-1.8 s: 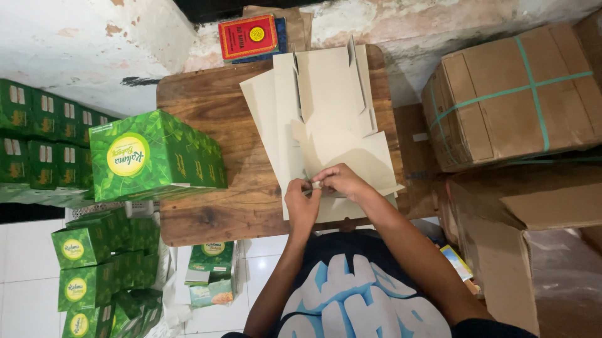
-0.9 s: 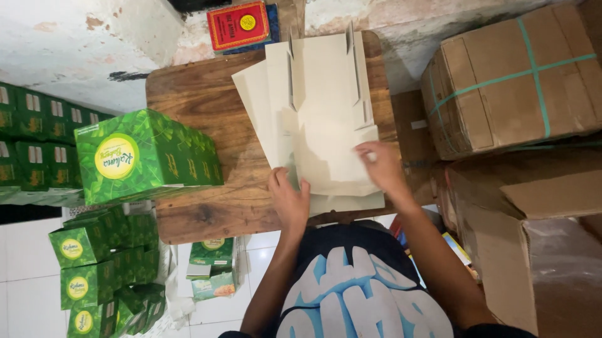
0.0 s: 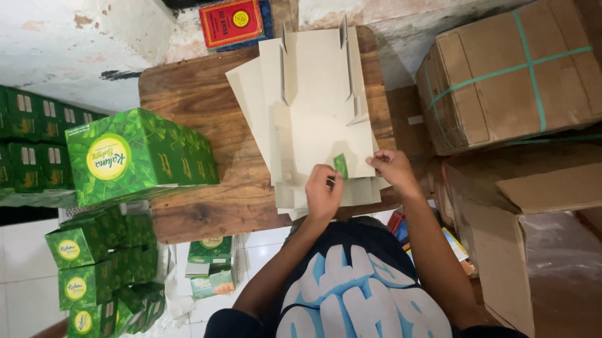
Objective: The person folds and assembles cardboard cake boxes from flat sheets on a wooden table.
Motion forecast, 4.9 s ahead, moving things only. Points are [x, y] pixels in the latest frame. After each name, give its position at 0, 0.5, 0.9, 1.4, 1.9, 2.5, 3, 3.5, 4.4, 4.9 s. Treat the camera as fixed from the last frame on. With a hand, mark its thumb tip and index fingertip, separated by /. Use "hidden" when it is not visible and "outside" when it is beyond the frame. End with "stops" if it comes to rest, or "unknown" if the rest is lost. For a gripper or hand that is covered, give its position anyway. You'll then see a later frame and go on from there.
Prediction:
foldable cardboard cake box: [319, 111] [317, 112] [317, 111] [317, 112] [316, 111] [319, 115] [319, 114] [310, 116] [309, 116] [304, 116]
left hand: [341, 174]/[337, 176] [340, 170]/[334, 172] [343, 169]/[340, 172] [345, 168]/[341, 170] [346, 171]/[343, 167] [345, 173]/[351, 168] [327, 148]/[328, 147] [335, 116]/[333, 118] [323, 121]/[326, 123] [322, 121]/[323, 118]
right hand: [367, 159]/[371, 161] [351, 172]/[354, 166] [349, 169]/[354, 160] [346, 170]/[351, 163] [353, 169]/[353, 167] [351, 175]/[361, 173] [354, 142]/[365, 140] [335, 127]/[338, 124] [336, 103]/[343, 100] [337, 115]/[337, 109]

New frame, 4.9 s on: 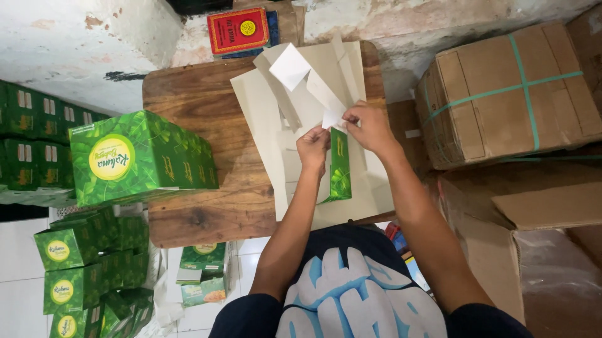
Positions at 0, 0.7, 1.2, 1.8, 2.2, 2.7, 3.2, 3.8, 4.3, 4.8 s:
foldable cardboard cake box: [312, 124] [311, 122] [309, 122] [312, 119] [311, 121] [313, 122] [317, 130] [322, 136] stops
left hand: [329, 129]/[330, 126] [330, 127]/[329, 128] [329, 125]/[330, 124] [334, 130]/[337, 122] [340, 127]/[340, 122] [340, 129]/[342, 126] [339, 142]/[343, 139] [342, 144]/[345, 139] [273, 137]/[262, 132] [284, 130]/[278, 125]
right hand: [346, 124]/[346, 119] [342, 124]/[346, 120] [340, 127]/[344, 123] [347, 124]/[350, 123] [347, 125]/[349, 123] [349, 132]/[350, 128] [342, 144]/[349, 142] [351, 146]/[356, 145] [352, 140]/[363, 138] [290, 159]/[293, 140]

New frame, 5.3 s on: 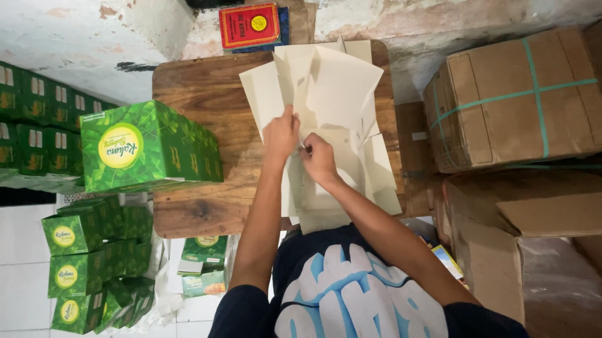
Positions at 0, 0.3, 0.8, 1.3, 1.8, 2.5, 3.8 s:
foldable cardboard cake box: [334, 130] [337, 130] [340, 126] [347, 127] [353, 132] [354, 136] [350, 140]
left hand: [297, 116]/[292, 114] [288, 105]/[285, 107] [283, 114]/[283, 105] [300, 134]/[298, 124] [307, 137]/[303, 127] [310, 141]/[308, 130] [312, 153]/[309, 145]
right hand: [301, 148]/[307, 146] [306, 147]/[311, 148] [309, 140]/[316, 142] [317, 131]/[320, 129] [319, 141]/[319, 140] [320, 142]/[319, 132] [317, 142]/[318, 141]

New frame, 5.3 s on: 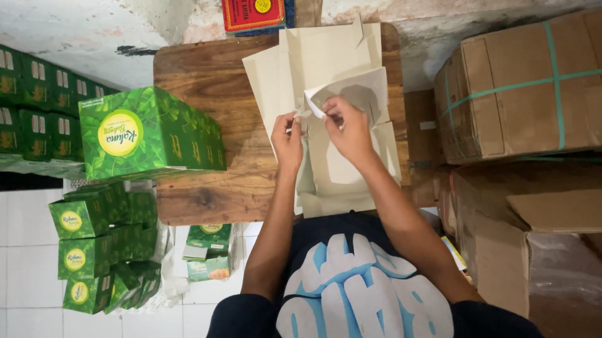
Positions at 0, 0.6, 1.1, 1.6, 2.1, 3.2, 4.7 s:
foldable cardboard cake box: [342, 133] [353, 127] [352, 127] [351, 128] [349, 128] [346, 131] [350, 139]
left hand: [298, 119]/[298, 117] [319, 117]/[316, 115] [314, 113]/[309, 113] [321, 118]/[316, 111] [327, 120]/[320, 114] [320, 121]/[313, 113] [315, 124]/[314, 116]
right hand: [325, 115]/[326, 109] [326, 122]/[328, 115] [329, 121]/[330, 118] [332, 121]/[334, 116] [331, 121]/[333, 118] [333, 124]/[329, 120] [326, 125]/[324, 121]

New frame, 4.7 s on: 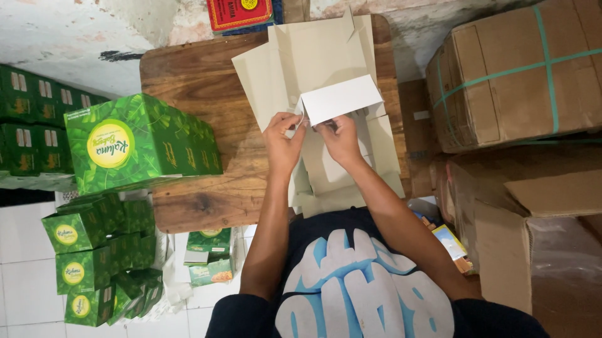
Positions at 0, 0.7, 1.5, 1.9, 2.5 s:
foldable cardboard cake box: [340, 136] [339, 133] [340, 134] [338, 138] [334, 149]
left hand: [305, 123]/[303, 115] [307, 127]/[302, 120] [310, 134]/[303, 117] [304, 129]/[298, 119] [300, 120]/[278, 102]
right hand: [316, 123]/[314, 118] [316, 122]/[313, 114] [314, 124]/[313, 118] [310, 119]/[307, 115] [368, 128]/[381, 117]

